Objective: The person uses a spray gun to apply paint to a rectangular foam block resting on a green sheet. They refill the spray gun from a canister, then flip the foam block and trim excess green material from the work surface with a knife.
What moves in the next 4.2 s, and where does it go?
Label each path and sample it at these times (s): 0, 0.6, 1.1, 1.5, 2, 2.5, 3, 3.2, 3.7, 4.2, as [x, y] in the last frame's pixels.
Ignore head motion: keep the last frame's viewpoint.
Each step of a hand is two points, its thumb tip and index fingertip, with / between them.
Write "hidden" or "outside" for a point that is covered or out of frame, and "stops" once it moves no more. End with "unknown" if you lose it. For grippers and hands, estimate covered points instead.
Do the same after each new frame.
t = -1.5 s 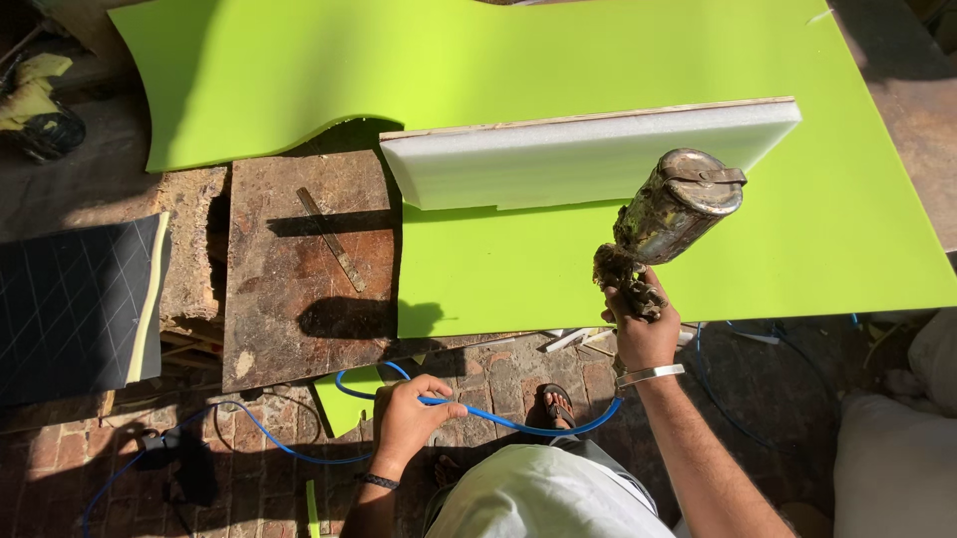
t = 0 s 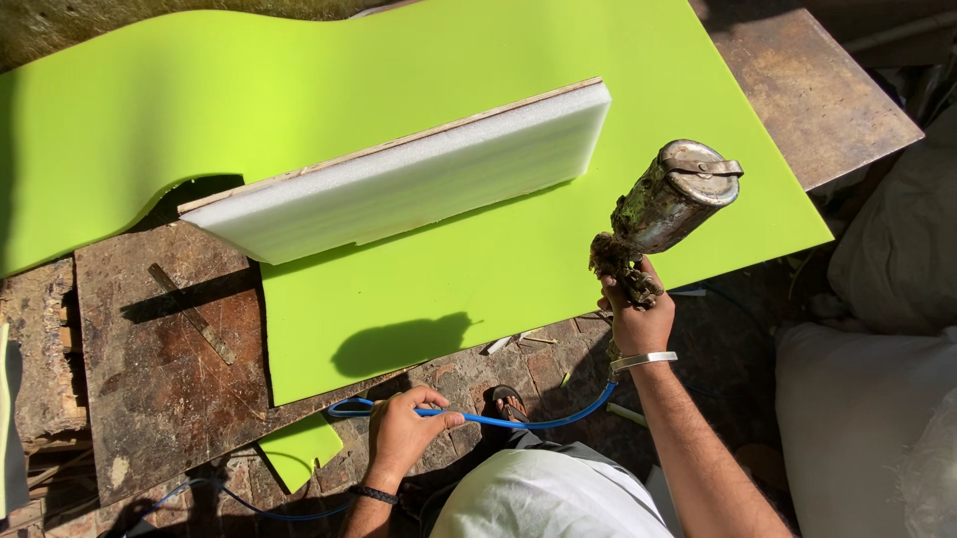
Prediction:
crusty metal spray gun: [648, 227] [704, 217] [752, 192] [687, 201] [493, 218] [335, 248] [465, 234] [540, 227] [593, 238] [496, 242]
blue air hose: [486, 421] [495, 412] [500, 401] [472, 421] [382, 467] [314, 513] [355, 479] [384, 460] [414, 462] [392, 484]
round metal spray gun lid: [700, 172] [788, 163] [890, 128] [793, 136] [496, 165] [252, 211] [457, 195] [570, 182] [632, 190] [495, 201]
left hand: [462, 420]/[444, 408] [468, 410]/[454, 402] [471, 404]/[454, 394] [441, 423]/[424, 410] [347, 475]/[331, 464] [280, 527]/[264, 518] [325, 490]/[310, 476] [351, 467]/[336, 454] [378, 458]/[369, 443] [361, 491]/[352, 467]
right hand: [607, 280]/[637, 255] [649, 269]/[670, 244] [678, 247]/[698, 224] [620, 264]/[639, 236] [456, 296]/[470, 261] [321, 329]/[335, 297] [432, 308]/[447, 281] [492, 295]/[511, 269] [542, 307]/[564, 275] [466, 320]/[480, 299]

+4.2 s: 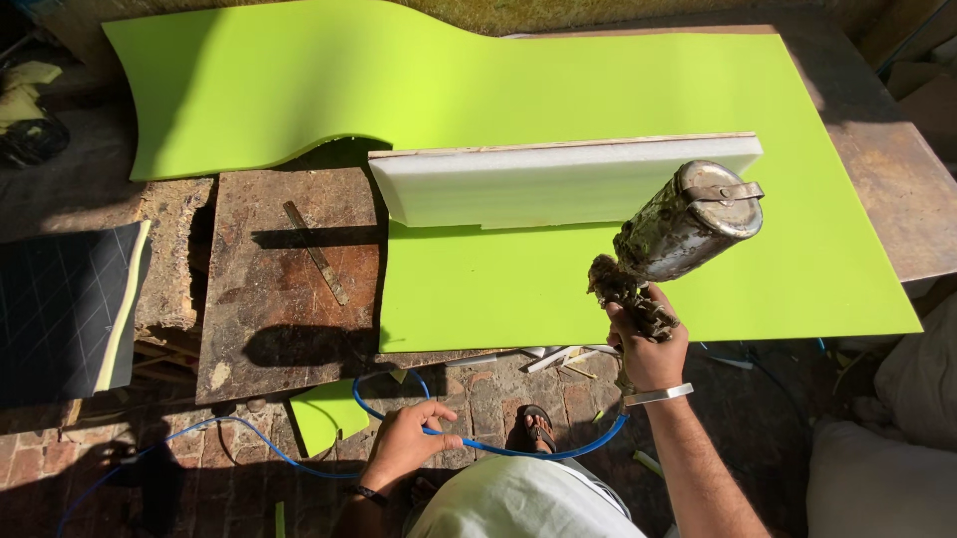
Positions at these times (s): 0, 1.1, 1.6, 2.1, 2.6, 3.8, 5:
crusty metal spray gun: [658, 245] [421, 358] [386, 383] [299, 456] [376, 389] outside outside
blue air hose: [487, 447] [386, 467] [346, 492] [276, 528] [312, 498] [273, 528] outside
round metal spray gun lid: [721, 199] [339, 379] [264, 426] outside [152, 378] [153, 342] hidden
left hand: [460, 445]/[450, 422] [397, 404]/[333, 314] [341, 451]/[285, 348] [120, 536]/[161, 417] [162, 357]/[238, 338] outside outside
right hand: [612, 307]/[623, 293] [447, 403]/[434, 368] [412, 430]/[391, 393] [346, 485]/[319, 438] [376, 431]/[367, 415] outside outside

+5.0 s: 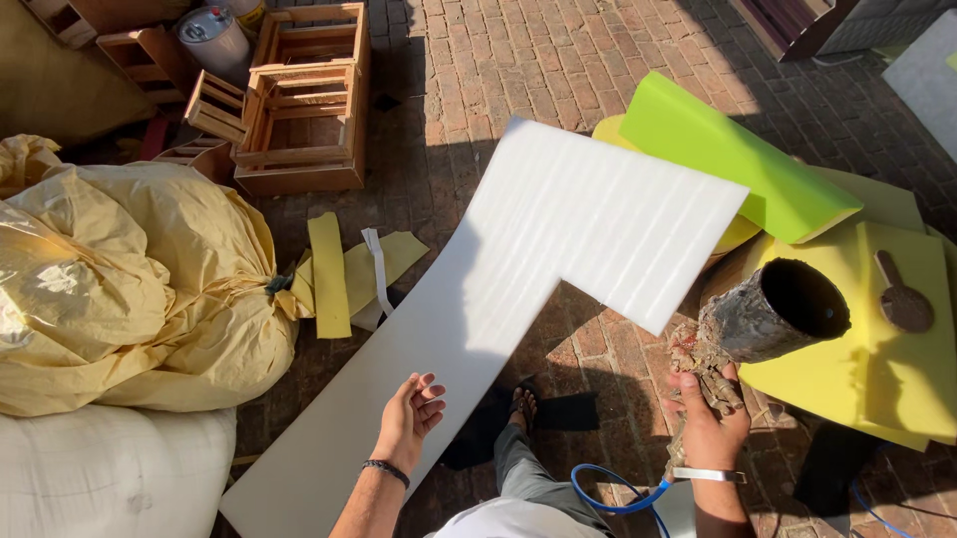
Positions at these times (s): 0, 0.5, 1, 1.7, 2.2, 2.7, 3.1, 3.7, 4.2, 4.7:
crusty metal spray gun: [745, 324] [696, 190] [639, 138] outside outside outside outside outside outside outside
blue air hose: [606, 505] hidden hidden [487, 97] [447, 3] outside outside outside outside outside
left hand: [416, 379]/[435, 383] [447, 235]/[464, 244] [419, 181]/[436, 187] [314, 112]/[328, 112] [302, 5]/[315, 7] outside outside outside outside [201, 12]/[204, 23]
right hand: [688, 375]/[701, 359] [664, 237]/[668, 231] [613, 183]/[619, 178] [488, 9]/[496, 2] outside outside outside outside outside outside

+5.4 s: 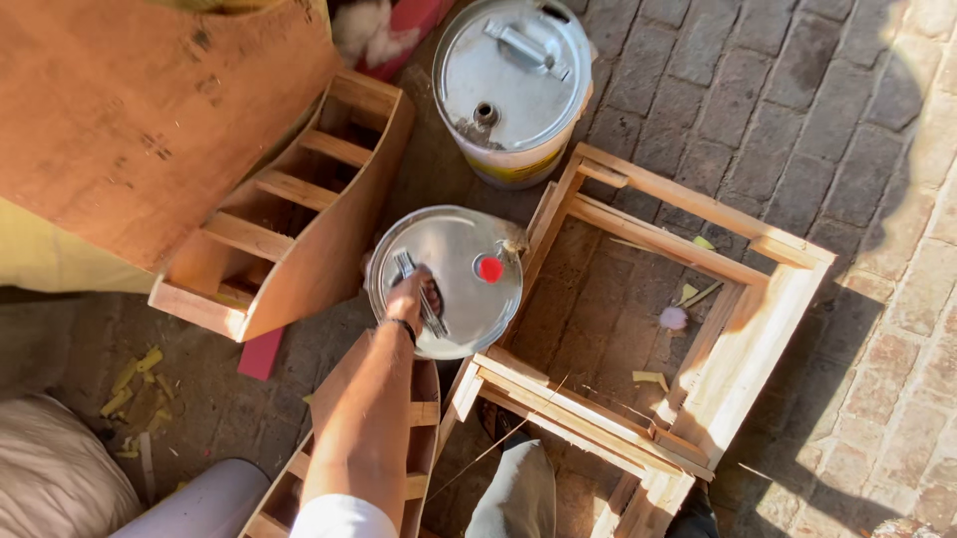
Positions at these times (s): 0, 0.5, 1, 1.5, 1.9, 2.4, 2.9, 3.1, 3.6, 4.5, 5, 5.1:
white metal canister with handle: [446, 281] [457, 370] [829, 416] outside outside outside outside stops
small red cap: [489, 269] [532, 341] [891, 361] outside outside outside outside hidden hidden outside outside outside
left hand: [427, 272]/[427, 284] [417, 347]/[417, 366] [752, 358]/[742, 382] outside outside outside outside outside outside outside outside outside
right hand: [689, 425]/[704, 416] outside outside outside outside outside outside outside outside outside outside outside

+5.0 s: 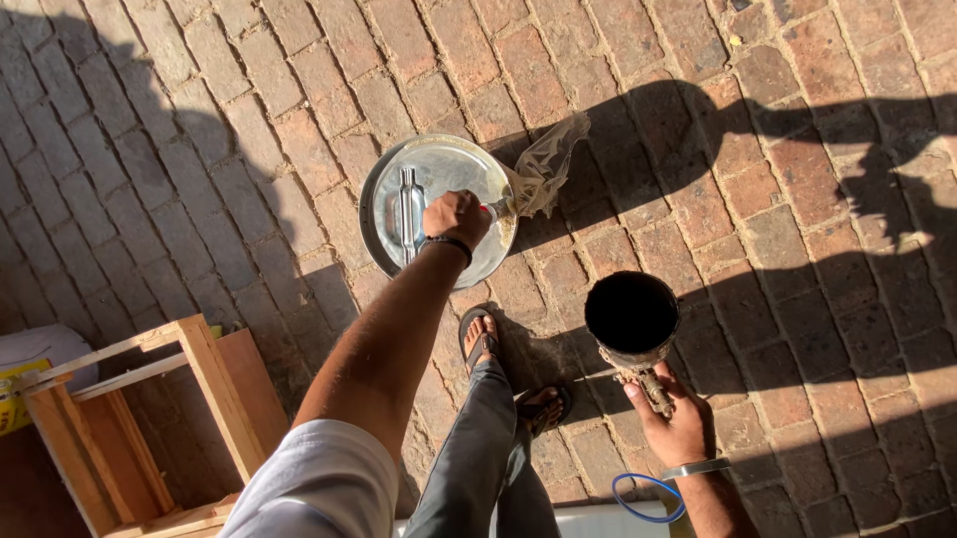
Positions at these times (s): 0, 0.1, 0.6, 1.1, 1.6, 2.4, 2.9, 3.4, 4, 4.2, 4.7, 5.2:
crusty metal spray gun: [634, 332] [635, 323] [613, 306] [620, 313] [594, 303] [551, 303] [582, 383] [600, 372] [604, 384] [601, 388] [595, 400] [588, 411]
blue air hose: [634, 504] [626, 483] [609, 494] [611, 499] [613, 498] [633, 493] [648, 530] outside outside outside stops
white metal canister with handle: [438, 211] [438, 211] [438, 211] [438, 211] [438, 211] [458, 227] [531, 306] [554, 343] [545, 370] [543, 395] [546, 366] [544, 335]
small red cap: [481, 203] [481, 203] [477, 237] [484, 247] [389, 246] [421, 187] [536, 255] [559, 284] [585, 338] [586, 369] [595, 396] [592, 385]
left hand: [484, 213]/[474, 225] [483, 207]/[480, 219] [479, 235]/[467, 243] [478, 243]/[474, 253] [413, 248]/[413, 249] [457, 217]/[426, 185] [542, 301]/[520, 240] [559, 318]/[552, 272] [586, 370]/[582, 340] [587, 399]/[588, 380] [578, 415]/[588, 401] [572, 406]/[584, 385]
right hand: [633, 393]/[656, 366] [626, 378]/[644, 357] [603, 368]/[627, 341] [610, 372]/[625, 354] [593, 363]/[615, 329] [590, 368]/[590, 320] [613, 444]/[622, 408] [612, 424]/[622, 404] [600, 436]/[619, 413] [594, 441]/[612, 421] [585, 440]/[602, 424] [582, 449]/[598, 432]

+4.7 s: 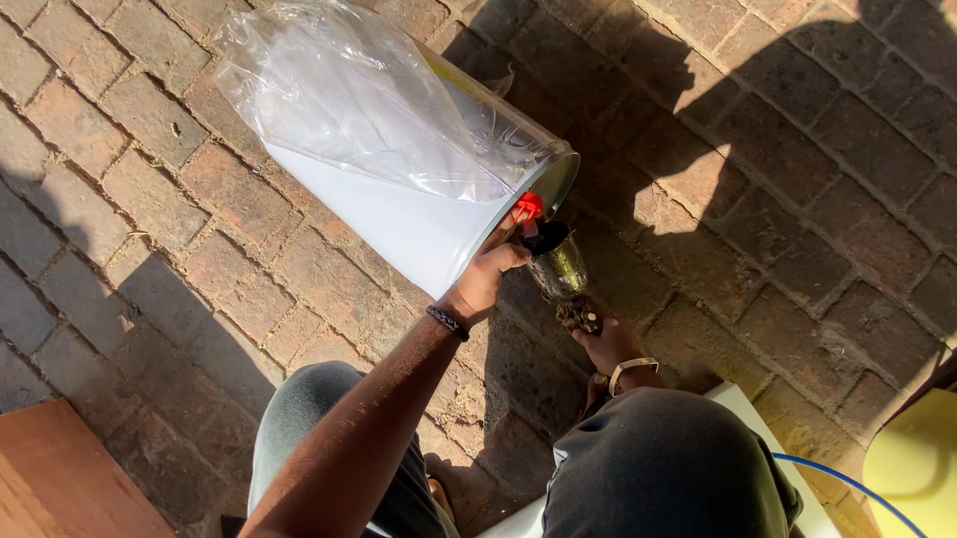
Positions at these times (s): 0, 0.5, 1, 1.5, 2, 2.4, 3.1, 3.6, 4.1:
crusty metal spray gun: [562, 275] [557, 289] [551, 293] [549, 286] [533, 203] [486, 85] outside outside outside
blue air hose: [852, 481] [844, 478] [839, 483] [831, 483] [661, 375] [648, 317] [532, 374] [503, 338] [500, 346]
white metal canister with handle: [404, 149] [411, 155] [409, 160] [403, 152] [352, 95] [217, 25] [103, 166] [117, 167] [117, 167]
small red cap: [526, 206] [532, 227] [524, 230] [504, 207] [330, 17] outside [22, 131] [22, 35] [57, 20]
left hand: [515, 246]/[523, 225] [517, 266]/[525, 239] [511, 268]/[523, 259] [486, 240]/[505, 223] [333, 62]/[350, 48] [227, 23]/outside [66, 125]/[61, 128] [53, 47]/[37, 57] outside/[76, 50]
right hand: [574, 334]/[588, 305] [572, 341]/[585, 313] [566, 348]/[580, 320] [564, 339]/[578, 312] [554, 267]/[565, 224] [517, 172]/[533, 115] [374, 128]/[387, 57] [386, 141]/[405, 70] [380, 154]/[381, 124]

